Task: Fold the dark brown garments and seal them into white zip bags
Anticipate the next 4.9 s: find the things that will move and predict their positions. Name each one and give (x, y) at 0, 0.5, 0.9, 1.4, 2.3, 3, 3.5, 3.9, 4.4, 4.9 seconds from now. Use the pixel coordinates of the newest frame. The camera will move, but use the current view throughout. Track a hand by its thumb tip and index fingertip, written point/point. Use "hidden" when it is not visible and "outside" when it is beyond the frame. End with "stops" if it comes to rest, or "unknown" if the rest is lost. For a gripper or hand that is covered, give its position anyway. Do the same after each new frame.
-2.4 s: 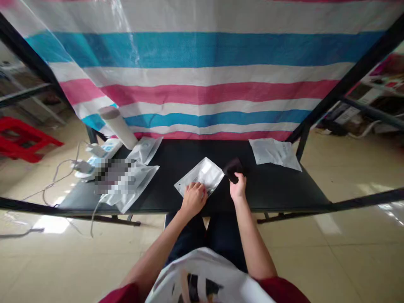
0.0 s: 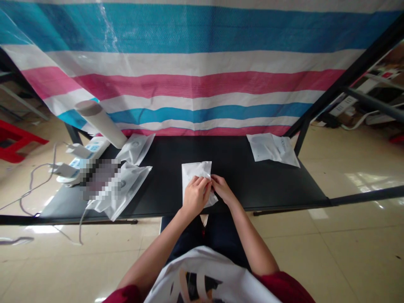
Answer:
white zip bag: (197, 179) (198, 179) (200, 180) (199, 181) (198, 182) (201, 184) (273, 137) (275, 142) stops
white zip bag: (126, 189) (126, 189) (126, 189) (126, 189) (126, 189) (126, 189) (126, 189) (126, 189) (133, 187) (192, 203)
left hand: (211, 184)/(211, 187) (212, 186)/(213, 188) (215, 188)/(216, 189) (218, 199)/(212, 179) (212, 206)/(213, 210) (215, 209)/(216, 210) (196, 215)/(198, 215) (172, 196)/(174, 196) (137, 183)/(131, 176) (193, 176)/(188, 173)
right hand: (208, 178)/(206, 181) (205, 184)/(204, 184) (206, 185)/(208, 189) (215, 192)/(215, 193) (211, 201)/(218, 199) (209, 179)/(211, 184) (274, 144)/(274, 144) (280, 150)/(278, 151) (277, 191)/(272, 189) (210, 175)/(210, 178)

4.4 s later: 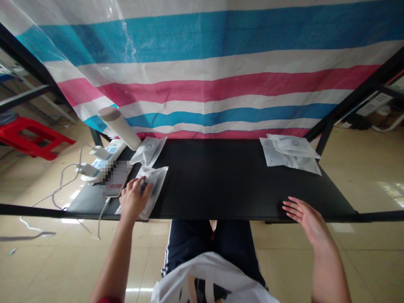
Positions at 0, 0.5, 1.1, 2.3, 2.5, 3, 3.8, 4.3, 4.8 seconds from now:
white zip bag: (146, 189) (202, 209) (204, 198) (208, 188) (208, 189) stops
dark brown garment: hidden hidden hidden hidden (227, 180) (231, 180) (219, 181) (209, 183) (210, 180)
left hand: (150, 184)/(145, 177) (203, 181)/(199, 177) (209, 169)/(210, 171) (209, 186)/(203, 170) (213, 188)/(208, 172) (218, 187)/(214, 173) (192, 184)/(189, 171) (197, 185)/(184, 168) (188, 182)/(189, 176)
right hand: (295, 201)/(289, 198) (221, 180)/(221, 183) (216, 192)/(216, 199) (210, 185)/(212, 182) (227, 181)/(226, 177) (235, 180)/(232, 175) (233, 179)/(230, 180) (235, 179)/(230, 182) (235, 181)/(236, 177)

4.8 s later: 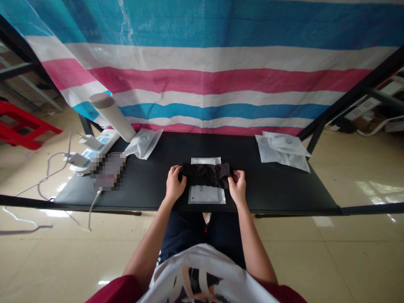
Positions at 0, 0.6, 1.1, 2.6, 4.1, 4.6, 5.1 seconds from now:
dark brown garment: (206, 174) (207, 171) (207, 170) (196, 181) (198, 174) (199, 174) (210, 172)
left hand: (184, 176)/(185, 169) (185, 177)/(184, 162) (182, 174)/(183, 171) (170, 194)/(171, 197) (183, 185)/(176, 170) (171, 172)/(170, 170) (216, 182)/(216, 178)
right hand: (230, 176)/(231, 172) (231, 178)/(233, 165) (232, 174)/(231, 173) (227, 176)/(224, 178) unknown

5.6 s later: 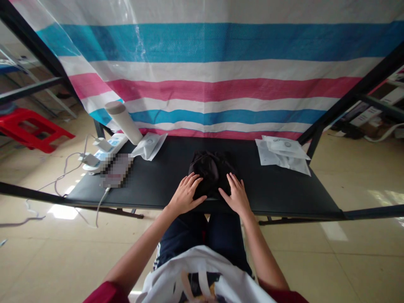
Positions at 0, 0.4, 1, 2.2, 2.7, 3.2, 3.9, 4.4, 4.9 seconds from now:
dark brown garment: (213, 174) (208, 191) (210, 181) (209, 175) (209, 176) (209, 183) (205, 182) (208, 169) (210, 178)
left hand: (205, 197)/(203, 179) (180, 220)/(193, 201) (186, 184)/(183, 189) (191, 180)/(192, 174) (188, 181)/(187, 164) (182, 183)/(184, 185) (182, 197)/(188, 188) (184, 181)/(188, 174) (219, 214)/(220, 209)
right hand: (221, 189)/(227, 174) (235, 227)/(225, 205) (233, 182)/(232, 180) (229, 175)/(228, 170) (229, 176)/(229, 173) (237, 182)/(234, 185) (226, 178)/(225, 171) (230, 162)/(231, 157) (206, 162)/(203, 157)

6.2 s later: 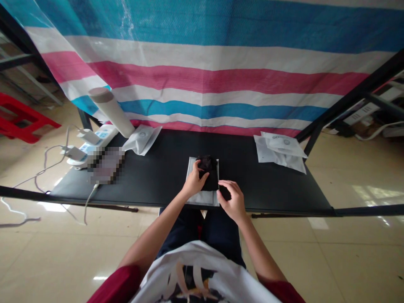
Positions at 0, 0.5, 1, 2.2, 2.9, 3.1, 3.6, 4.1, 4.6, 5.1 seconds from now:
white zip bag: (202, 183) (202, 183) (198, 180) (198, 182) (189, 180) (189, 176) (190, 173) (195, 176) (194, 178) (199, 179)
dark brown garment: (209, 174) (206, 170) (206, 162) (202, 178) (215, 178) (213, 183) (210, 186) (212, 182) (211, 180) hidden
left hand: (207, 174)/(201, 162) (201, 173)/(192, 160) (212, 197)/(213, 189) (216, 199)/(215, 196) (202, 191)/(202, 193) (199, 185)/(200, 188) (196, 177)/(198, 179) (205, 182)/(205, 187) (207, 183)/(207, 186) (214, 184)/(213, 188)
right hand: (219, 192)/(217, 184) (212, 186)/(205, 177) (208, 156)/(207, 154) (205, 181)/(206, 179) (219, 175)/(211, 176) (219, 181)/(207, 180) (214, 184)/(208, 179) (208, 176)/(207, 176) (209, 174)/(206, 175) (209, 185)/(207, 186)

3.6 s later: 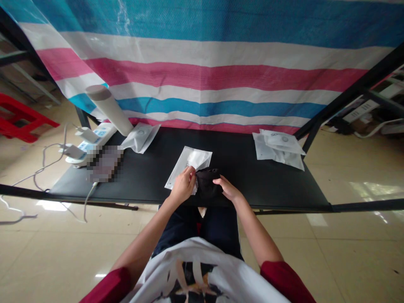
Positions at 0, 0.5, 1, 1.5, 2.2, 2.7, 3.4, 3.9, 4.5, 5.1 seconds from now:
white zip bag: (188, 169) (193, 173) (192, 175) (198, 176) (199, 174) (201, 181) (201, 180) (289, 193) (310, 188) (310, 188)
white zip bag: (141, 137) (141, 137) (141, 137) (141, 137) (141, 137) (141, 137) (141, 137) (141, 137) (141, 135) (166, 150)
left hand: (195, 174)/(196, 176) (203, 179)/(203, 183) (206, 180)/(206, 183) (212, 181)/(211, 185) (211, 192)/(209, 194) (217, 200)/(217, 202) (214, 206)/(211, 201) (197, 199)/(199, 200) (148, 145)/(141, 136) (170, 159)/(163, 151)
right hand: (213, 181)/(206, 176) (207, 173)/(205, 173) (207, 172)/(205, 172) (208, 182)/(206, 183) (209, 193)/(216, 191) (213, 181)/(223, 179) (211, 183)/(213, 188) (295, 208)/(298, 212) (268, 197)/(267, 197) (256, 194)/(255, 194)

